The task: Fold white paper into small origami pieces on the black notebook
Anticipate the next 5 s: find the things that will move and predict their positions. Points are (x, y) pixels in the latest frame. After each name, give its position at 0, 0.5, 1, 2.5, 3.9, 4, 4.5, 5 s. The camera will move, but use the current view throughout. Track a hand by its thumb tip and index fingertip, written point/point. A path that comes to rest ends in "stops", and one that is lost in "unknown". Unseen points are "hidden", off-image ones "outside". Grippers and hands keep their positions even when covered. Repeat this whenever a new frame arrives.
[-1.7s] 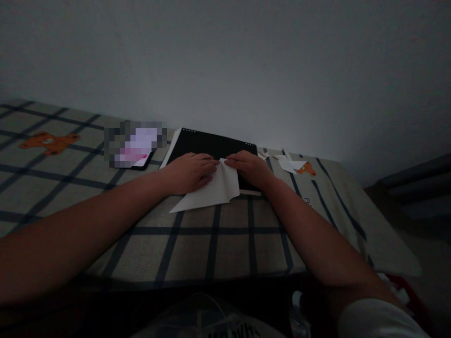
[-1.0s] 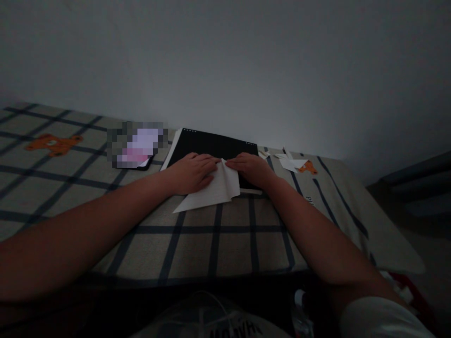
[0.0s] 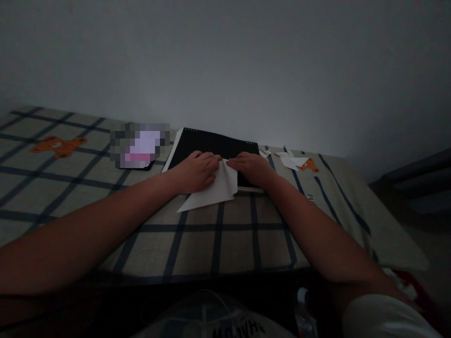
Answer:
white paper sheet: (218, 188) (218, 189) (217, 188) (219, 189) (218, 186) (220, 185) (221, 162) (234, 165)
left hand: (214, 176)/(219, 166) (214, 176)/(219, 167) (214, 176)/(220, 167) (216, 179)/(222, 171) (220, 169)/(218, 164) (219, 170)/(217, 168) (212, 146)/(207, 149) (218, 156)/(218, 157)
right hand: (236, 168)/(225, 166) (236, 168)/(226, 166) (236, 169)/(227, 167) (234, 164)/(230, 164) (240, 157)/(229, 152) (240, 155)/(229, 151) (232, 163)/(226, 150) (245, 159)/(238, 142)

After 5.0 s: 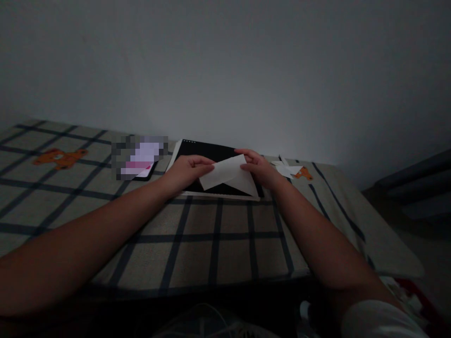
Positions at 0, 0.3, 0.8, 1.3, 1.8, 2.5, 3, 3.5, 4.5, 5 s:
white paper sheet: (231, 175) (233, 170) (215, 188) (215, 178) (226, 182) (230, 176) (224, 183) (225, 186) (225, 185) (223, 173)
left hand: (215, 167)/(216, 167) (219, 176)/(224, 169) (220, 173)/(229, 159) (215, 164)/(220, 159) (221, 175)/(230, 161) (215, 166)/(213, 168) (210, 170)/(214, 162) (218, 186)/(221, 174) (215, 205)/(224, 194) (215, 181)/(220, 177)
right hand: (242, 168)/(234, 152) (243, 158)/(242, 155) (232, 160)/(227, 160) (230, 161)/(233, 165) (225, 163)/(223, 162) (240, 156)/(244, 157) (231, 167)/(235, 166) (232, 168)/(236, 170) (235, 172)/(242, 175) (232, 167)/(232, 165)

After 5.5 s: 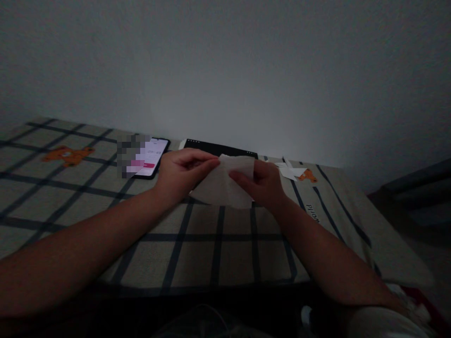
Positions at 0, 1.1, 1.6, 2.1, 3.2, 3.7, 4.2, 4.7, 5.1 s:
white paper sheet: (222, 183) (222, 217) (222, 217) (222, 219) (220, 215) (225, 196) (222, 193) stops
left hand: (217, 160)/(215, 163) (224, 176)/(223, 179) (223, 179)/(223, 181) (222, 181)/(222, 184) (221, 175)/(222, 180) (224, 180)/(228, 178) (220, 184)/(224, 175) (218, 182)/(222, 171) (219, 182)/(223, 171)
right hand: (229, 177)/(230, 175) (229, 176)/(226, 177) (227, 178)/(225, 179) (227, 180)/(224, 181) (226, 176)/(223, 175) (235, 165)/(235, 163) (232, 177)/(226, 171) (228, 182)/(226, 167) (227, 183)/(226, 169)

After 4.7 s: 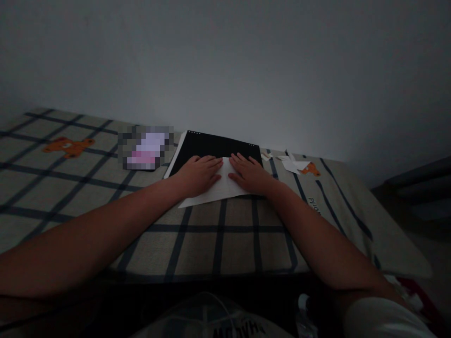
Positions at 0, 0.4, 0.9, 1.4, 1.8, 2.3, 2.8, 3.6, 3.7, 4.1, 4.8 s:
white paper sheet: (223, 186) (222, 186) (225, 185) (227, 191) (227, 193) (227, 192) (228, 193) (229, 192) (229, 193) (228, 193) (223, 196)
left hand: (220, 175)/(224, 164) (221, 174)/(225, 164) (221, 176)/(226, 166) (225, 182)/(228, 172) (225, 183)/(228, 171) (224, 183)/(229, 170) (226, 184)/(228, 170) (226, 184)/(228, 170) (226, 184)/(228, 170) (226, 184)/(227, 170) (221, 163)/(221, 167)
right hand: (230, 175)/(228, 160) (228, 176)/(227, 161) (236, 165)/(235, 152) (237, 165)/(234, 159) (237, 166)/(233, 167) (235, 163)/(234, 164) (234, 165)/(233, 168) (235, 165)/(233, 168) (234, 166)/(233, 168) (235, 164)/(233, 165) (233, 161)/(231, 161)

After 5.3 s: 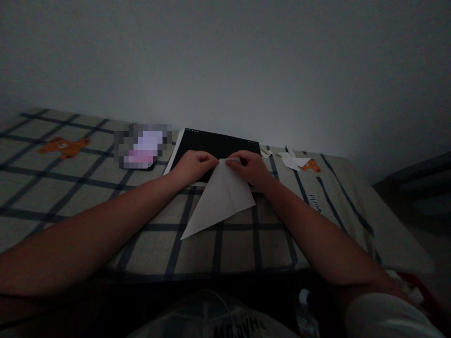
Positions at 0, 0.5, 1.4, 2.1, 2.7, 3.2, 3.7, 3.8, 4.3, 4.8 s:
white paper sheet: (222, 196) (219, 198) (220, 192) (225, 184) stops
left hand: (218, 162)/(218, 166) (216, 162)/(218, 165) (218, 159)/(219, 162) (223, 173)/(225, 165) (223, 174)/(225, 164) (222, 173)/(226, 165) (221, 173)/(225, 166) stops
right hand: (227, 162)/(227, 161) (226, 166)/(225, 168) (230, 161)/(227, 157) (241, 157)/(236, 149) (240, 163)/(235, 156) (241, 162)/(236, 156) (235, 161)/(234, 154) (236, 162)/(233, 156) (239, 167)/(234, 162) (235, 163)/(232, 163)

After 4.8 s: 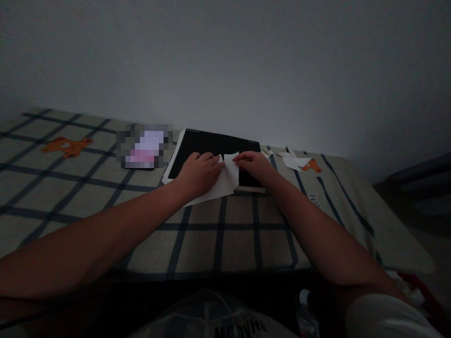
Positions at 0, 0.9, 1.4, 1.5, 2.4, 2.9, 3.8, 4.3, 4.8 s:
white paper sheet: (223, 182) (223, 180) (222, 176) (223, 176) (223, 168) (224, 168) (224, 163) (224, 163) (222, 157)

